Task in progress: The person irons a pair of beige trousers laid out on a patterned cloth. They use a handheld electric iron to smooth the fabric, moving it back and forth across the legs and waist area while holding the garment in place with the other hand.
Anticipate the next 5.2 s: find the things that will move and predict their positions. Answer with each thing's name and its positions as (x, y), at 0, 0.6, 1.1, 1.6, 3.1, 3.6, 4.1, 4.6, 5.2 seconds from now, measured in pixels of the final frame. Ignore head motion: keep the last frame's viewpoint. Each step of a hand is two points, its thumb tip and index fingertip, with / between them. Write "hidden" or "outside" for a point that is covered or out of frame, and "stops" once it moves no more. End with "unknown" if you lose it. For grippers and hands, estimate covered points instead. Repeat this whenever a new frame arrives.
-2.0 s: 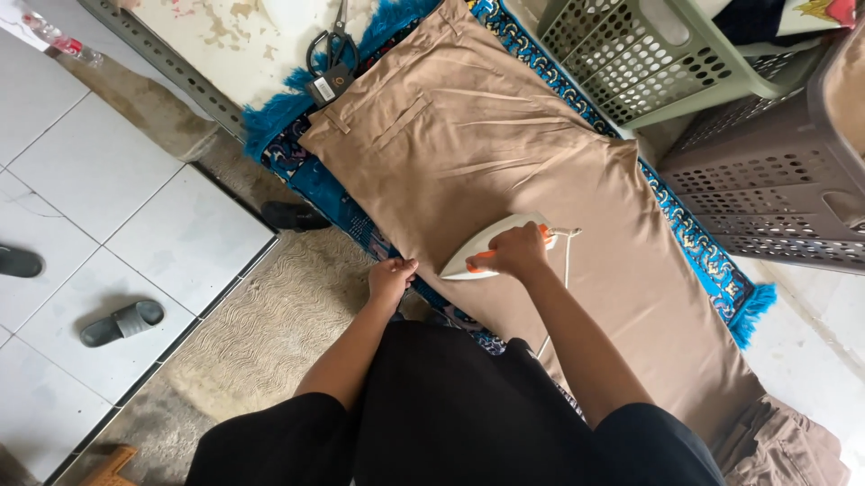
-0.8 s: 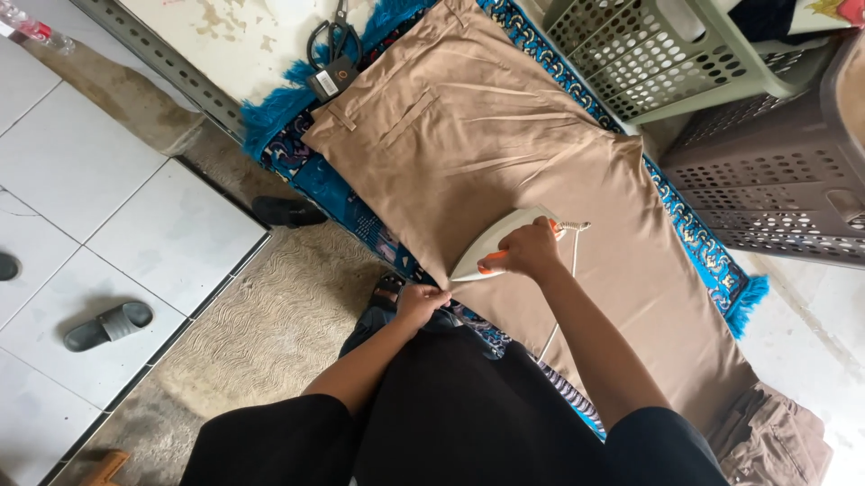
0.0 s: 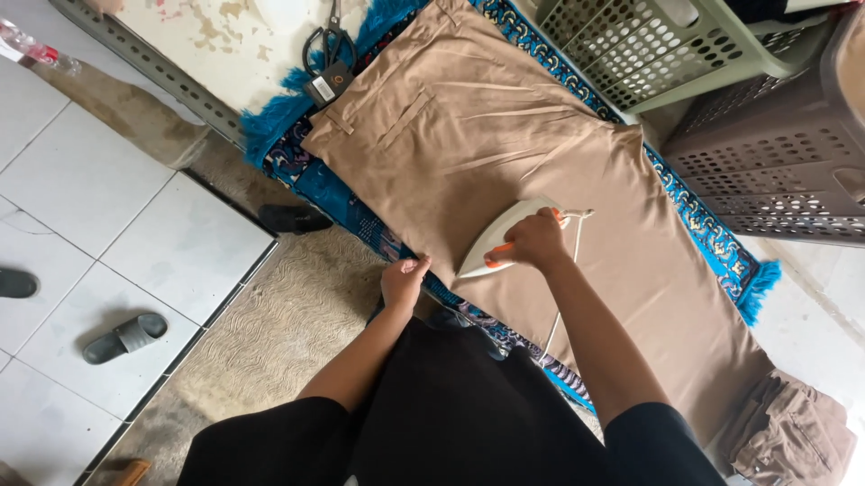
white and orange electric iron: (514, 239) (516, 240) (518, 244) (528, 239) (533, 272) (521, 294) (581, 274) (583, 237) (578, 230)
left hand: (431, 256)/(420, 264) (423, 250)/(417, 257) (422, 247)/(419, 257) (421, 248)/(418, 257) (448, 278)/(441, 283) (441, 263)/(427, 271) (454, 279)/(437, 247) (502, 312)/(507, 279) (514, 284)/(514, 251)
right hand: (488, 259)/(512, 252) (489, 256)/(509, 250) (492, 260)/(513, 257) (499, 247)/(522, 248) (515, 249)/(531, 270) (496, 273)/(509, 288) (574, 258)/(584, 262) (580, 224)/(594, 229) (574, 215)/(587, 226)

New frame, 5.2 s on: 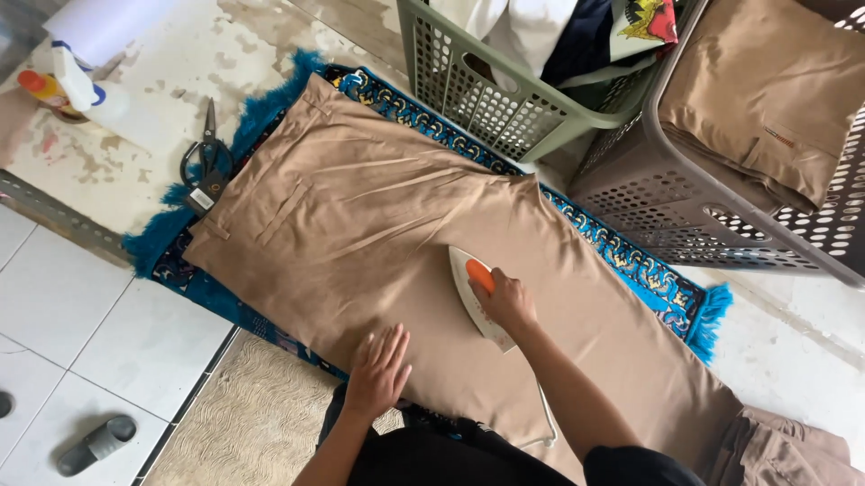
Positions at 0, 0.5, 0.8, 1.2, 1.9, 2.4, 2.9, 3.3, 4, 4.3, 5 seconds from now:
white and orange electric iron: (481, 296) (501, 244) (491, 261) (476, 253) (444, 249) (467, 229) (487, 224) (468, 268) (513, 237) (491, 257) (454, 239)
left hand: (412, 367)/(406, 332) (410, 354)/(401, 315) (387, 326)/(383, 291) (382, 319)/(377, 283) (379, 291)/(378, 258) (382, 279)/(388, 245) stops
right hand: (472, 282)/(492, 289) (494, 221)/(513, 230) (485, 243)/(505, 255) (479, 226)/(488, 248) (452, 228)/(455, 249) (478, 203)/(478, 226) (496, 198)/(499, 221) (467, 249)/(481, 266) (521, 214)/(529, 232) (493, 233)/(501, 253) (459, 215)/(459, 237)

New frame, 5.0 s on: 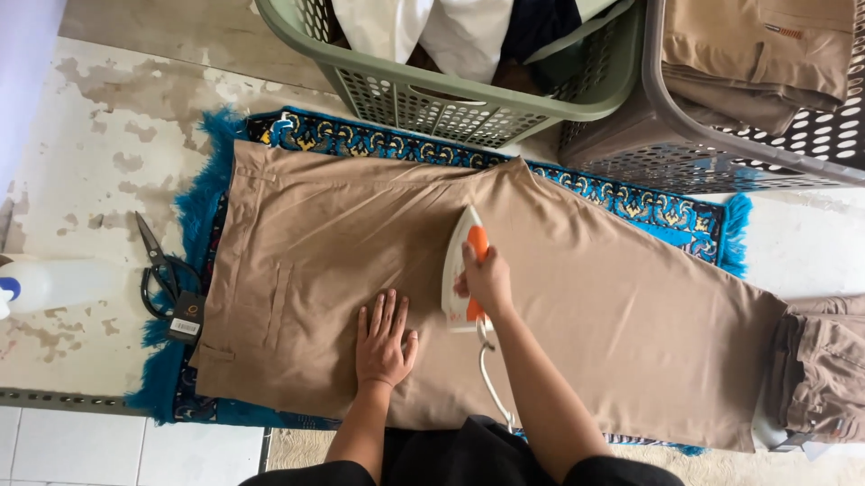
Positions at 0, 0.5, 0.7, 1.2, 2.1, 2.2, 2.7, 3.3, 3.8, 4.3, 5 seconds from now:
white and orange electric iron: (468, 269) (459, 272) (477, 243) (482, 253) (513, 246) (493, 273) (472, 252) (458, 268) (456, 248) (450, 242) (445, 230)
left hand: (415, 333)/(407, 297) (412, 331)/(406, 297) (411, 329)/(405, 295) (413, 332)/(406, 296) (413, 332)/(407, 297) (414, 332)/(407, 297) (412, 332)/(406, 297) (407, 333)/(397, 297) (411, 331)/(396, 295) (379, 335)/(363, 300) (381, 335)/(365, 299)
right hand: (465, 244)/(472, 262) (455, 248)/(464, 268) (476, 213)/(483, 231) (483, 223)/(490, 241) (504, 227)/(513, 246) (480, 257)/(493, 266) (475, 222)/(477, 241) (454, 243)/(462, 261) (445, 221)/(458, 238) (437, 216)/(453, 233) (428, 207)/(443, 210)

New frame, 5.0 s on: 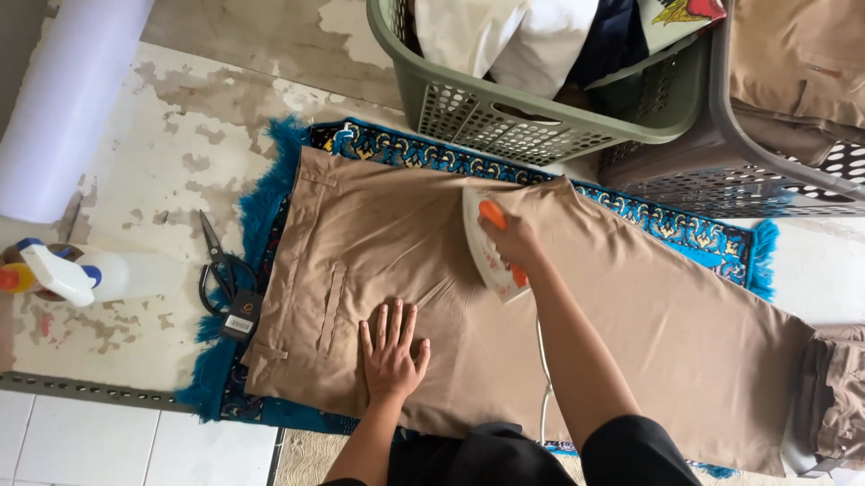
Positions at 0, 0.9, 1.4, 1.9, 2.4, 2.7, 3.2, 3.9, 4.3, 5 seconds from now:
white and orange electric iron: (495, 242) (494, 285) (508, 263) (499, 232) (486, 292) (512, 227) (498, 275) (500, 349) (486, 301) (491, 320)
left hand: (428, 341)/(413, 305) (428, 341)/(414, 305) (427, 341)/(413, 305) (427, 340)/(413, 304) (427, 340)/(414, 304) (427, 340)/(412, 304) (426, 340)/(414, 304) (441, 333)/(422, 300) (432, 290)/(425, 261) (439, 297)/(436, 265)
right hand: (482, 219)/(491, 222) (496, 291)/(499, 289) (499, 266)/(510, 255) (495, 221)/(512, 214) (484, 289)/(499, 281) (507, 219)/(519, 217) (495, 268)/(508, 264) (500, 356)/(504, 347) (482, 297)/(493, 292) (482, 319)/(497, 314)

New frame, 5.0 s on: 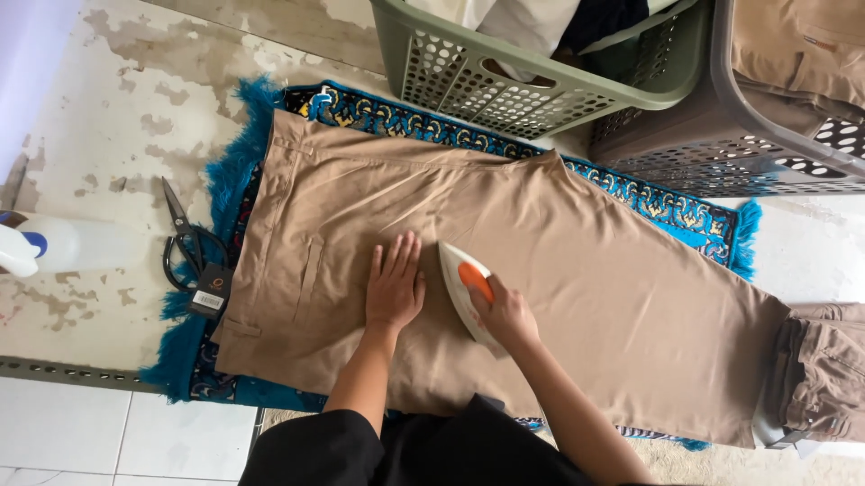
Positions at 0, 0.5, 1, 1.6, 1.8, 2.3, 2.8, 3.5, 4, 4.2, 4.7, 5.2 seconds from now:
white and orange electric iron: (474, 296) (474, 273) (482, 247) (498, 220) (473, 263) (449, 223) (408, 206) (381, 212) (364, 204) (373, 231) (357, 226) (372, 191)
left hand: (421, 273)/(419, 239) (429, 278)/(427, 244) (427, 277)/(426, 243) (423, 276)/(414, 233) (422, 279)/(400, 230) (353, 229)/(327, 196) (330, 306)/(303, 277) (304, 151)/(280, 150) (286, 181)/(258, 164) (337, 304)/(310, 273) (330, 320)/(299, 289) (330, 321)/(300, 290)
right hand: (465, 295)/(480, 291) (466, 268)/(481, 266) (479, 234)/(491, 238) (495, 204)/(502, 214) (466, 258)/(476, 258) (444, 218)/(456, 223) (387, 196)/(411, 196) (370, 212)/(386, 197) (346, 202)/(365, 191) (358, 230)/(377, 225) (341, 227)/(364, 223) (353, 181)/(382, 186)

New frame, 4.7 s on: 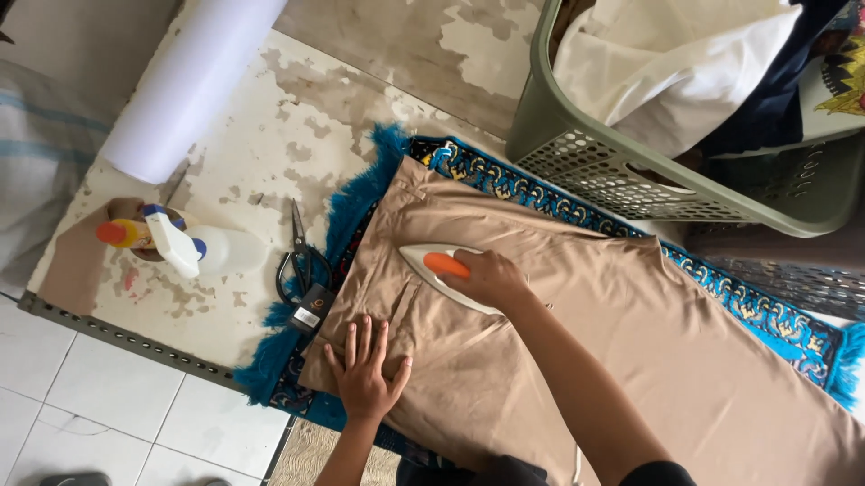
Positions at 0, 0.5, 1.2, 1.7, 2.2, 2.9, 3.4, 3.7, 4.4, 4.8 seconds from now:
white and orange electric iron: (456, 277) (475, 246) (526, 257) (501, 377) (498, 326) (436, 354) (427, 358) (409, 378) (409, 360) (393, 402)
left hand: (408, 359)/(385, 323) (407, 359)/(385, 323) (407, 361)/(386, 326) (406, 359)/(386, 325) (400, 367)/(378, 334) (375, 375)/(364, 355) (352, 395)/(356, 360) (353, 394)/(358, 358) stops
right hand: (442, 276)/(461, 274) (461, 234)/(482, 241) (515, 249)/(536, 233) (484, 384)/(498, 368) (487, 304)/(502, 315) (442, 325)/(440, 336) (436, 329)/(434, 339) (413, 351)/(413, 370) (414, 328)/(413, 350) (392, 373)/(397, 397)

